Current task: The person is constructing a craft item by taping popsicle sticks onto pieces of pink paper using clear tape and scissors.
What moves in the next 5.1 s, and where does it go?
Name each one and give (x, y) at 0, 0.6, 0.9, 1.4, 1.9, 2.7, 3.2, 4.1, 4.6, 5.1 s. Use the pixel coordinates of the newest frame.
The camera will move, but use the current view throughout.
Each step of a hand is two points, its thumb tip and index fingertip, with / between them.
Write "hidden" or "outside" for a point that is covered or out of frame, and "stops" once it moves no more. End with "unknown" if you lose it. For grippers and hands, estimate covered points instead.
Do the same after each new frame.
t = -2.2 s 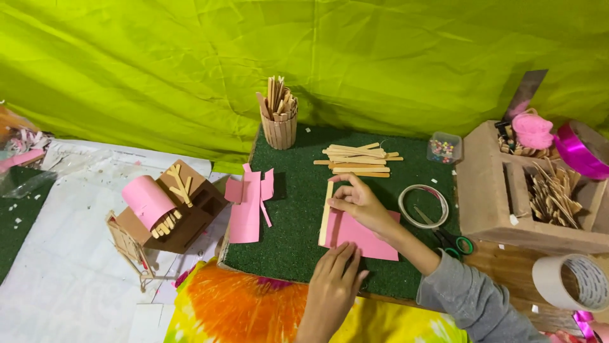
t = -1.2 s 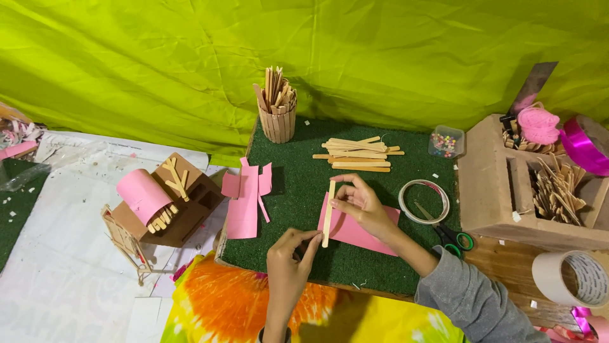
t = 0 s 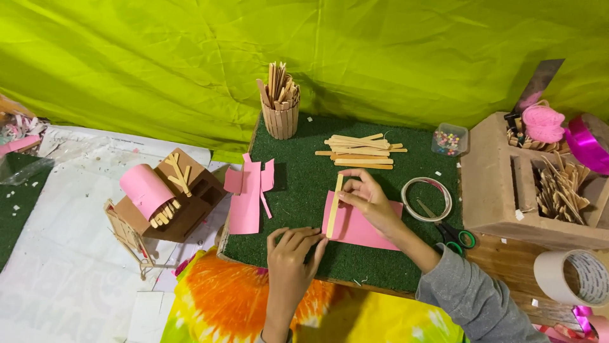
right hand: (341, 198)/(340, 175) (333, 206)/(334, 181) (332, 207)/(330, 185) (331, 207)/(330, 187) stops

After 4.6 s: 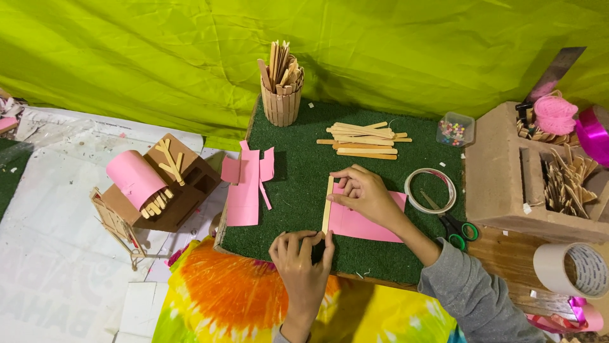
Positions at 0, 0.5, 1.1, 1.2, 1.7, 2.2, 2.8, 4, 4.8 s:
pink paper rectangle: (363, 221) (363, 221) (367, 216) (369, 217) (376, 210) (372, 212) (362, 177) (369, 198) (361, 193)
wooden popsicle stick: (327, 206) (328, 206) (330, 205) (332, 204) (341, 203) (334, 207) (326, 190) (330, 207) (320, 196)
left hand: (329, 236)/(321, 237) (329, 238)/(323, 224) (331, 220)/(322, 220) (334, 213)/(315, 200) (339, 204)/(339, 207) (330, 204)/(330, 205) (329, 203)/(322, 191) (333, 207)/(325, 192) (314, 192)/(318, 185)
right hand: (332, 200)/(332, 179) (333, 201)/(333, 180) (337, 194)/(344, 187) (342, 190)/(347, 185) (358, 187)/(355, 178) (356, 187)/(353, 182) (375, 168)/(376, 149) (385, 174)/(380, 176) (392, 181)/(381, 177)

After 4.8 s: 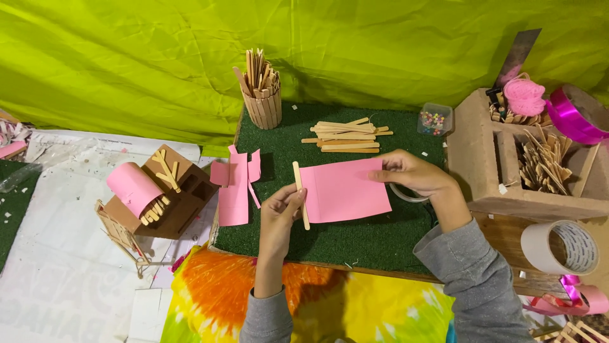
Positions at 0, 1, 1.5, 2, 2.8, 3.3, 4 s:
pink paper rectangle: (344, 191) (343, 186) (331, 180) stops
wooden popsicle stick: (302, 195) (305, 185) (295, 182) stops
wooden popsicle stick: hidden hidden hidden (348, 124) (350, 124) (354, 142) (366, 222)
left hand: (300, 193)/(305, 186) (308, 198)/(297, 179) (312, 207)/(307, 204) (322, 131)/(323, 129) (328, 134)/(326, 119) (329, 144)/(326, 136) (342, 224)/(343, 212)
right hand: (374, 177)/(364, 174) (374, 173)/(372, 174) (371, 157)/(372, 156) (372, 138)/(370, 134) (377, 129)/(377, 125) (388, 143)/(385, 141) (394, 230)/(393, 221)

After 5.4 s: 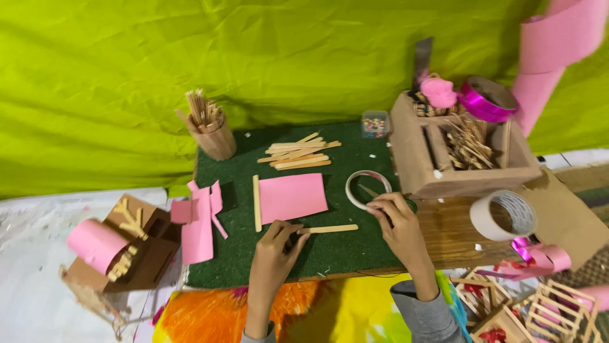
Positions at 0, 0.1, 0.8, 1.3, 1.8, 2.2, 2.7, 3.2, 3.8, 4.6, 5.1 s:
wooden popsicle stick: (329, 229) (333, 226) (345, 226) (344, 227) (345, 227) (342, 228) (315, 233) stops
thin white tape roll: (368, 191) (372, 195) (466, 231) (474, 221) stops
wide white tape roll: (502, 215) (502, 215) (502, 215) (507, 225) (472, 222) (485, 223) (366, 234) (314, 232) (323, 254) stops
left hand: (306, 236)/(301, 228) (306, 236)/(301, 227) (306, 235)/(302, 227) (304, 235)/(302, 228) (304, 236)/(302, 230) (304, 237)/(302, 230) (334, 269)/(314, 225) (342, 248)/(294, 214) (329, 284)/(307, 216) (329, 283)/(317, 231) (322, 257)/(320, 233)
right hand: (373, 212)/(371, 205) (385, 222)/(381, 213) (456, 257)/(462, 244) (494, 253)/(502, 241) (451, 237)/(469, 232) (461, 240)/(484, 238) (393, 243)/(385, 233) (317, 281)/(339, 222) (332, 235)/(328, 224) (333, 239)/(331, 234) (332, 238)/(332, 233)

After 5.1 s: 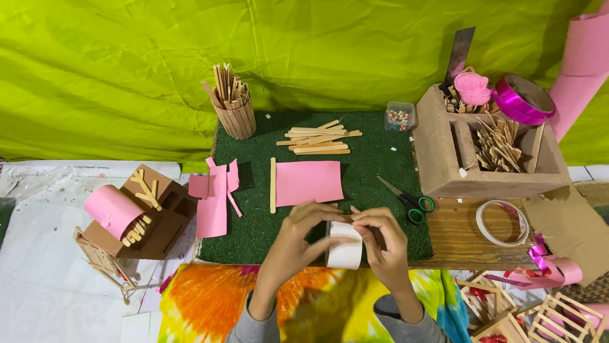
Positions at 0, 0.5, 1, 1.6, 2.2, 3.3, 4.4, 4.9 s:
green and black scissors: (409, 201) (409, 201) (409, 201) (400, 216) (389, 229) (386, 229) (390, 228) (377, 214)
left hand: (344, 246)/(344, 221) (339, 232)/(342, 219) (354, 249)/(339, 211) (354, 253)/(341, 207) (351, 258)/(340, 209) (351, 261)/(343, 212) (349, 267)/(340, 215) (353, 267)/(343, 208)
right hand: (355, 227)/(356, 223) (359, 232)/(353, 214) (378, 220)/(373, 202) (413, 232)/(415, 221) (401, 251)/(401, 223) (399, 250)/(400, 229) (409, 252)/(410, 225) (363, 234)/(375, 202)

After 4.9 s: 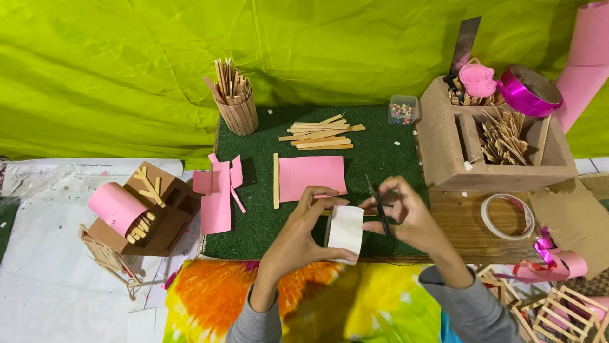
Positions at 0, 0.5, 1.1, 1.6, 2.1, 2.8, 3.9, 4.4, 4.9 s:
wide white tape roll: (344, 234) (342, 239) (340, 250) (314, 283) (350, 212) (342, 221) (340, 235) (341, 236) (344, 241)
green and black scissors: (380, 208) (378, 218) (396, 231) (356, 269) (398, 218) (390, 215) (376, 214) (388, 226) (390, 234)
left hand: (356, 261)/(346, 202) (349, 216)/(350, 210) (350, 222)/(349, 216) (345, 199)/(344, 193) (343, 235)/(339, 218) (353, 232)/(339, 229) (338, 216)/(341, 211) (339, 216)/(337, 212) (343, 221)/(342, 215)
right hand: (365, 228)/(378, 196) (363, 231)/(381, 210) (397, 263)/(398, 221) (327, 292)/(342, 253) (364, 229)/(387, 196) (360, 216)/(384, 193) (361, 236)/(370, 199) (405, 252)/(404, 221) (409, 251)/(403, 216)

